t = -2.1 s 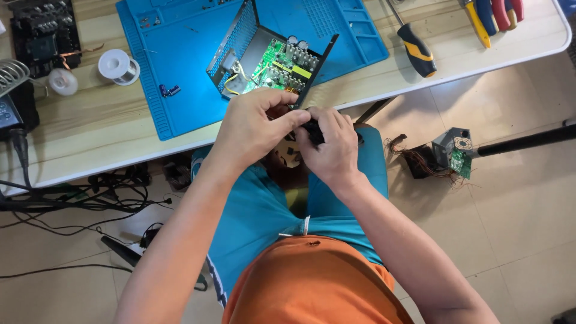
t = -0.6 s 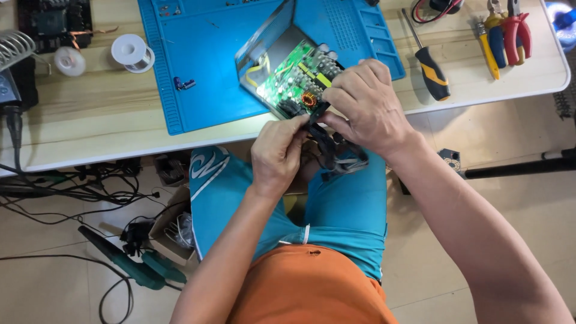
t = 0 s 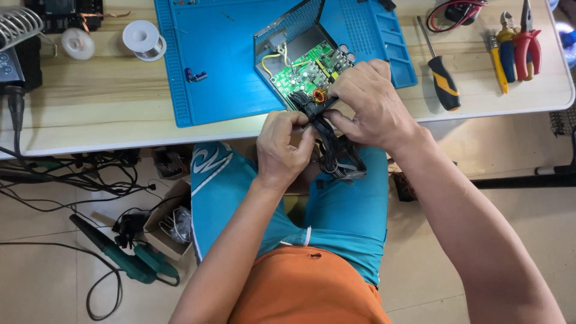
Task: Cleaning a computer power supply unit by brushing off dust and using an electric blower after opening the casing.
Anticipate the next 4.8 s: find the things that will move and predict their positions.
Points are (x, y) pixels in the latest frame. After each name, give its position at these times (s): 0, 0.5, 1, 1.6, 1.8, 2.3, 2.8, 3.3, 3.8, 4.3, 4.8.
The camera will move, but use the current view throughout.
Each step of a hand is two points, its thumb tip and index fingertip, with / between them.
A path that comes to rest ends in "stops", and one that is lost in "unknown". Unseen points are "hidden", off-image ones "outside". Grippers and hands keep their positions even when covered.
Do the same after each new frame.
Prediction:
open black power supply unit: (301, 63) (306, 62) (305, 61) (310, 74) (309, 72) (305, 71) (307, 69) stops
black power cable bundle: (333, 148) (328, 151) (328, 148) (338, 132) stops
left hand: (308, 126)/(305, 123) (303, 121)/(301, 119) (306, 120)/(305, 117) (319, 125)/(316, 120) stops
right hand: (328, 111)/(333, 97) (324, 105)/(333, 96) (324, 106)/(331, 84) (325, 124)/(338, 117) (330, 123)/(341, 115) (331, 121)/(334, 120) (327, 122)/(333, 120) (326, 119)/(327, 119) (323, 129)/(336, 114) (324, 119)/(329, 121) (328, 127)/(328, 118)

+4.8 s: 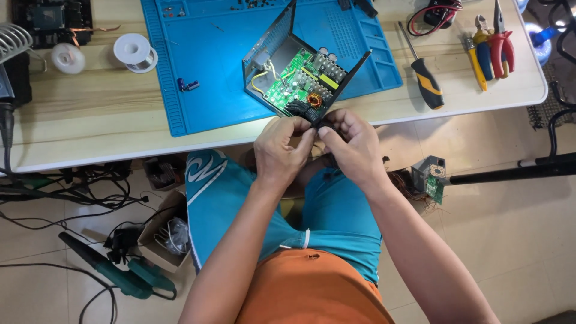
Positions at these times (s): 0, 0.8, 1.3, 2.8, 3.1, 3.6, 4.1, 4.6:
open black power supply unit: (300, 72) (298, 74) (301, 74) (305, 68) (307, 68) (318, 68) (304, 72) (299, 72)
black power cable bundle: (328, 131) (334, 133) (332, 136) (322, 155) (321, 154) (310, 136) (331, 130) (349, 129)
left hand: (312, 128)/(309, 128) (314, 127)/(313, 118) (314, 125)/(320, 118) (303, 124)/(302, 115) (304, 122)/(300, 115) (303, 125)/(305, 115) (319, 123)/(322, 114) (323, 121)/(324, 108)
right hand: (321, 130)/(320, 121) (322, 125)/(323, 121) (325, 124)/(325, 124) (322, 105)/(336, 85) (325, 103)/(334, 81) (318, 129)/(333, 111) (321, 127)/(331, 114) (329, 123)/(339, 121)

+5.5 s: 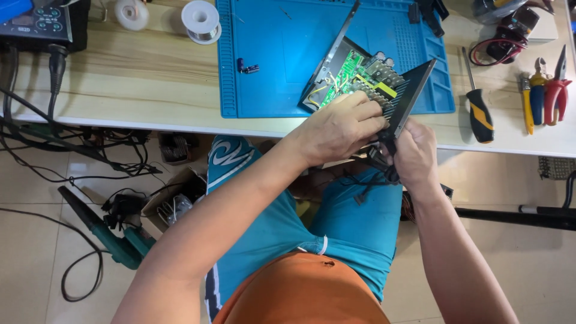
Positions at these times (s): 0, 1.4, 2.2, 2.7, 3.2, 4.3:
open black power supply unit: (367, 79) (365, 76) (375, 77) (375, 79) (353, 76) (342, 80)
black power cable bundle: (383, 157) (381, 144) (386, 149) (380, 161) stops
left hand: (384, 132)/(381, 127) (376, 132)/(380, 121) (374, 122)/(378, 109) (322, 71)/(309, 34) (313, 63)/(306, 63) (299, 65)/(296, 50)
right hand: (392, 124)/(382, 147) (368, 140)/(382, 129) (407, 148)/(391, 130) (394, 206)/(388, 196) (355, 207)/(359, 198) (340, 214)/(343, 206)

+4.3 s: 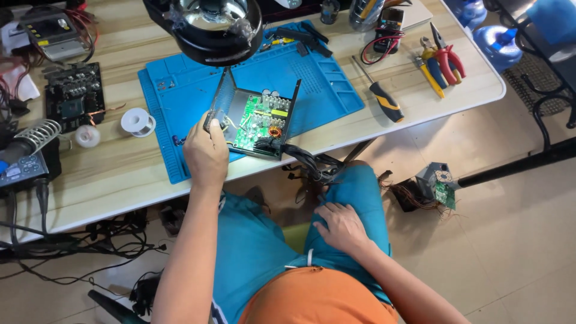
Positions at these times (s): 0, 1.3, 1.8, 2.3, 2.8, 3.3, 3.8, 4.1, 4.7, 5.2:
open black power supply unit: (256, 117) (243, 125) (252, 117) (258, 120) (258, 117) (257, 120) (253, 115) (249, 114) (271, 119) (271, 119)
black power cable bundle: (313, 166) (313, 166) (313, 166) (313, 166) (313, 166) (313, 166) (313, 166) (313, 166) (305, 173) (301, 188)
yellow and black handled brush: hidden hidden hidden hidden hidden hidden hidden (382, 221) (355, 253) (394, 259)
left hand: (213, 121)/(211, 111) (213, 144)/(194, 139) (215, 126)/(209, 125) (217, 128)/(216, 127) (216, 123)/(216, 121) (215, 123)/(211, 117) (211, 119)/(213, 118) (207, 118)/(206, 117) (327, 195)/(306, 176) (307, 196)/(304, 176)
right hand: (315, 224)/(317, 215) (292, 255)/(299, 250) (342, 232)/(339, 226) (384, 10)/(384, 6) outside unknown

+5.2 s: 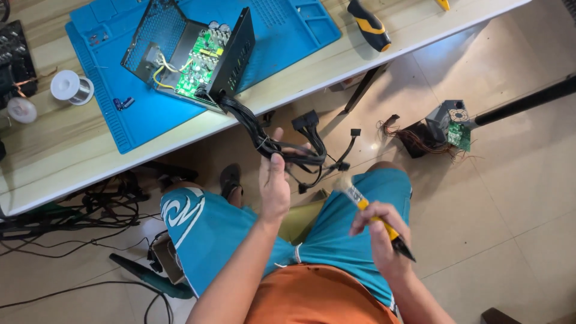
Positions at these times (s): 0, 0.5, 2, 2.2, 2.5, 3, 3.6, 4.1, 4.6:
black power cable bundle: (270, 146) (256, 149) (258, 145) (260, 147) (255, 147) (256, 149) (257, 144) (254, 147) (248, 148)
yellow and black handled brush: (376, 219) (320, 126) (309, 145) (288, 116) (300, 130) (326, 160) (354, 166) (312, 163) (316, 167)
left hand: (275, 154)/(275, 131) (251, 159)/(264, 136) (246, 147)/(274, 132) (245, 146)/(276, 135) (238, 155)/(277, 138) (248, 153)/(276, 134) (308, 166)/(297, 152) (302, 180)/(281, 143) (296, 175)/(281, 144)
right hand: (368, 222)/(359, 215) (298, 127)/(292, 124) (306, 121)/(298, 139) (277, 118)/(267, 114) (290, 128)/(280, 129) (320, 148)/(307, 156) (344, 169)/(337, 169) (309, 166)/(303, 164) (314, 177)/(308, 168)

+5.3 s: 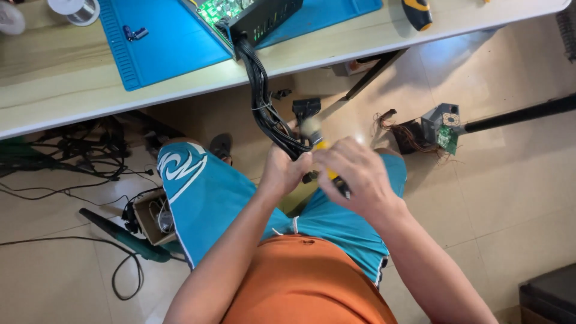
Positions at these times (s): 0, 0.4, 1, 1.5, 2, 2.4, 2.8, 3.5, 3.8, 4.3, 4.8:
black power cable bundle: (265, 110) (265, 108) (262, 112) (267, 111) (268, 110) (267, 110) (269, 113) (270, 108) (269, 111) (275, 107) (282, 105)
yellow and black handled brush: (326, 157) (330, 153) (369, 172) (343, 158) (345, 174) (369, 189) (354, 137) (283, 191) (279, 194) (315, 191) (318, 237)
left hand: (310, 153)/(299, 120) (313, 152)/(306, 118) (311, 146)/(309, 142) (283, 139)/(296, 126) (280, 138)/(300, 129) (289, 140)/(304, 142) (291, 148)/(304, 143) (241, 177)/(260, 162) (236, 178)/(228, 153) (218, 171)/(236, 159) (255, 182)/(263, 161)
right hand: (319, 158)/(317, 154) (327, 155)/(321, 149) (359, 162)/(349, 166) (332, 157)/(323, 154) (339, 172)/(333, 164) (361, 182)/(354, 179) (335, 130)/(345, 123) (274, 210)/(263, 192) (272, 213)/(261, 195) (307, 208)/(300, 181) (301, 234)/(291, 229)

